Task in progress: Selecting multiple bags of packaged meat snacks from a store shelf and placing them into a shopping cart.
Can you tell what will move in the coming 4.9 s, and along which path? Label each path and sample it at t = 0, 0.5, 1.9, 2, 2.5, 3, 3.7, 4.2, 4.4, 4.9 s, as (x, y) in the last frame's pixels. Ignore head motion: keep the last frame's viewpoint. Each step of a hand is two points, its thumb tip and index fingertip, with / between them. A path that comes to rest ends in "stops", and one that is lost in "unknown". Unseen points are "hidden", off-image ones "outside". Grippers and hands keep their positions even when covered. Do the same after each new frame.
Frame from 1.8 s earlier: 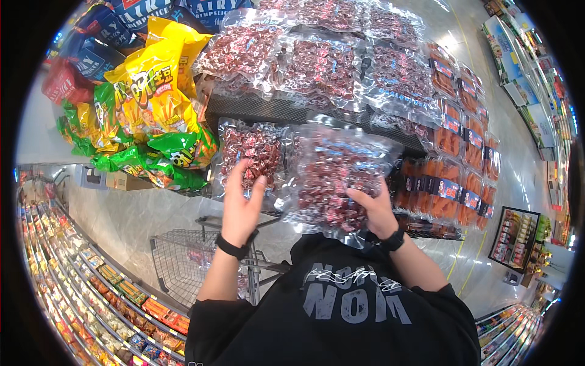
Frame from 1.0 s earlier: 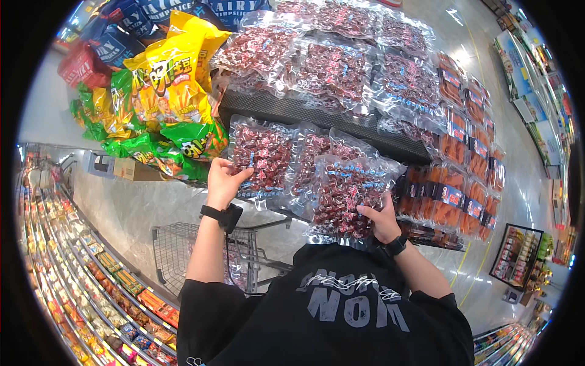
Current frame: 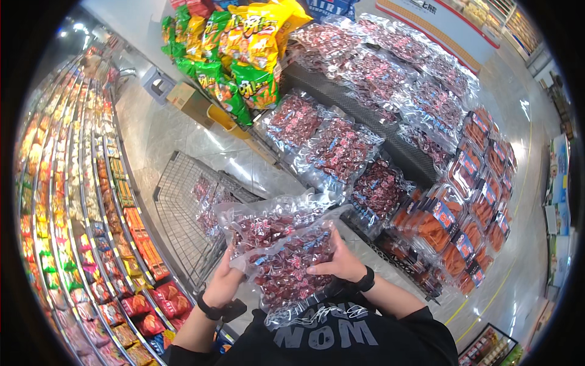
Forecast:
clear bag of red meat snacks: (292, 267) (216, 249) (208, 212) (215, 208) stops
clear bag of red meat snacks: (265, 229) (206, 240) (201, 210) (197, 204) hidden hidden hidden hidden hidden hidden
clear bag of red meat snacks: (338, 151) (338, 151) (338, 151) (338, 151) (338, 151) (338, 151) (342, 154) (365, 156) (386, 186) (371, 190)
left hand: (244, 263)/(241, 239) (197, 264)/(196, 244) (208, 223)/(206, 220) (203, 215)/(201, 210) (254, 189)/(253, 174) (318, 154)/(314, 135) (323, 163)/(317, 136) (341, 167)/(335, 145) (354, 197)/(358, 176) (332, 152)/(324, 132)
right hand: (308, 268)/(316, 218) (218, 259)/(229, 215) (210, 208)/(209, 199) (200, 198)/(197, 188) (344, 229)/(343, 213) (370, 241)/(374, 227) (347, 182)/(358, 184) (361, 192)/(371, 178) (376, 215)/(385, 198) (377, 206)/(375, 201)

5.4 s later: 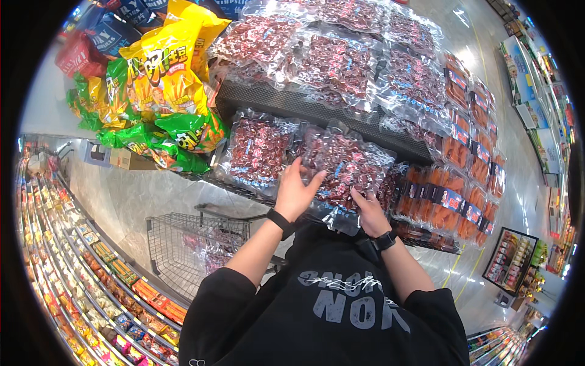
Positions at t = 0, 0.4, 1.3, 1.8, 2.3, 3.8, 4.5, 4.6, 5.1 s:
clear bag of red meat snacks: (358, 183) (363, 187) (385, 210) (387, 211) (364, 267) (215, 242) hidden hidden hidden
clear bag of red meat snacks: (334, 167) (345, 179) (372, 188) (366, 200) (345, 281) (206, 247) hidden hidden hidden
clear bag of red meat snacks: (259, 151) (259, 151) (265, 151) (321, 190) (336, 245) (215, 238) hidden hidden hidden
left hand: (322, 175)/(300, 158) (341, 206)/(318, 167) (261, 157)/(240, 147) (312, 216)/(301, 188) (314, 306)/(305, 276) (230, 255)/(225, 255) (236, 244)/(227, 230) (257, 221)/(248, 206) (315, 166)/(301, 148)
right hand: (354, 191)/(350, 185) (366, 208)/(386, 180) (393, 227)/(391, 197) (392, 234)/(383, 199) (375, 269)/(354, 242) (226, 244)/(222, 229) (313, 238)/(299, 229) (359, 221)/(348, 214) (376, 206)/(384, 187)

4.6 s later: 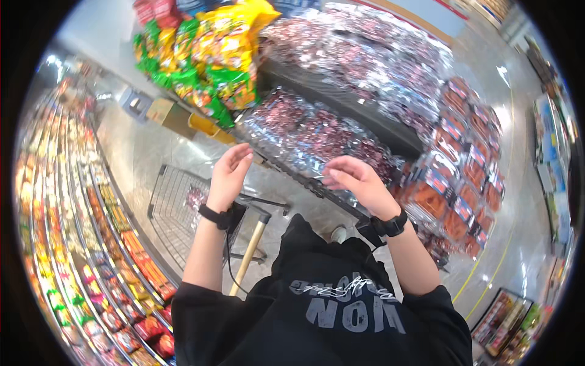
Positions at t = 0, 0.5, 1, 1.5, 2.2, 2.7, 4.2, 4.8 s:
clear bag of red meat snacks: (324, 137) (324, 137) (324, 137) (324, 137) (301, 121) (313, 122) (328, 174) (227, 262)
clear bag of red meat snacks: (373, 160) (373, 160) (373, 160) (373, 160) (364, 160) (335, 122) (341, 172) (224, 257)
left hand: (249, 156)/(247, 146) (318, 144)/(311, 129) (319, 142)/(308, 124) (318, 139)/(307, 127) (298, 133)/(293, 121) (308, 143)/(310, 124) (314, 181)/(320, 164) (219, 286)/(217, 267)
right hand: (334, 171)/(327, 165) (365, 194)/(378, 179) (355, 170)/(350, 159) (358, 179)/(347, 169) (357, 173)/(355, 170) (312, 149)/(313, 144) (359, 197)/(372, 177) (303, 254)/(300, 242)

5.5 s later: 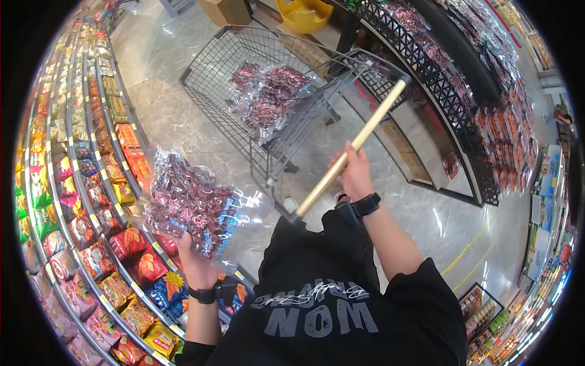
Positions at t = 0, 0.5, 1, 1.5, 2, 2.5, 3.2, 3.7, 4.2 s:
wire shopping cart: (279, 105) (316, 146) (355, 195) (376, 228) (388, 250) (395, 241) (404, 242) stops
clear bag of red meat snacks: (194, 206) (199, 214) (224, 220) (228, 227) (240, 175) (252, 108) (367, 201) (375, 196) (377, 188)
clear bag of red meat snacks: (192, 199) (198, 208) (224, 214) (228, 222) (239, 171) (254, 104) (371, 200) (376, 196) hidden
left hand: (183, 234)/(190, 216) (189, 237)/(189, 217) (205, 239)/(208, 218) (210, 242)/(217, 220) (213, 182)/(225, 169) (237, 100)/(247, 98) (367, 198)/(365, 186) (370, 183)/(376, 186) (384, 72)/(400, 82)
right hand: (349, 143)/(346, 149) (411, 205)/(406, 210) (426, 276)/(440, 273) (420, 306)/(440, 310) (313, 216)/(341, 208) (320, 194)/(340, 197) (352, 219)/(354, 215) (344, 191)/(342, 196) (407, 190)/(409, 192)

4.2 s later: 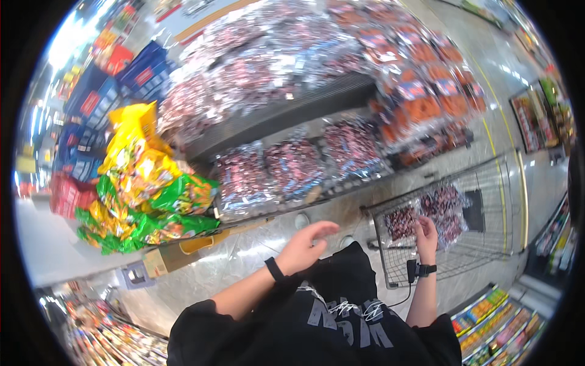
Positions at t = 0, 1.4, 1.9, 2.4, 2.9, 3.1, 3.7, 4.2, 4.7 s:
clear bag of red meat snacks: (243, 178) (253, 172) (354, 210) (426, 246) (413, 246) (412, 241) hidden hidden hidden
left hand: (322, 241)/(335, 227) (249, 194)/(241, 185) (340, 233)/(332, 213) (385, 256)/(387, 248) (371, 239)/(373, 233) (372, 231)/(373, 226) (314, 167)/(321, 159) (256, 115)/(258, 111) (248, 116)/(253, 114)
right hand: (415, 222)/(417, 216) (270, 174)/(286, 165) (380, 239)/(391, 206) (428, 263)/(436, 254) (413, 262)/(416, 263) (412, 253)/(417, 253) (414, 176)/(416, 163) (302, 85)/(306, 91) (285, 76)/(281, 92)

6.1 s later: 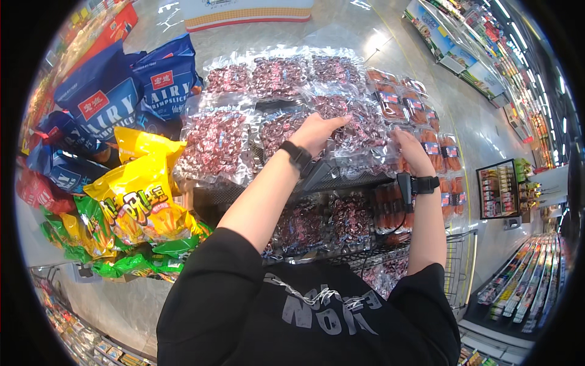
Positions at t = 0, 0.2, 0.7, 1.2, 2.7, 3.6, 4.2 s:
clear bag of red meat snacks: (355, 126) (354, 118) (352, 118) (361, 134) (395, 288) (375, 297) hidden
left hand: (348, 120)/(340, 119) (358, 123)/(348, 117) (358, 125)/(347, 120) (360, 152)/(348, 133) (390, 291)/(388, 279) (362, 303)/(366, 290) (360, 280)/(364, 271)
right hand: (394, 128)/(390, 134) (388, 127)/(386, 136) (377, 130)/(383, 143) (386, 152)/(390, 146) (394, 304)/(395, 296) (365, 309)/(357, 313) (374, 285)/(374, 284)

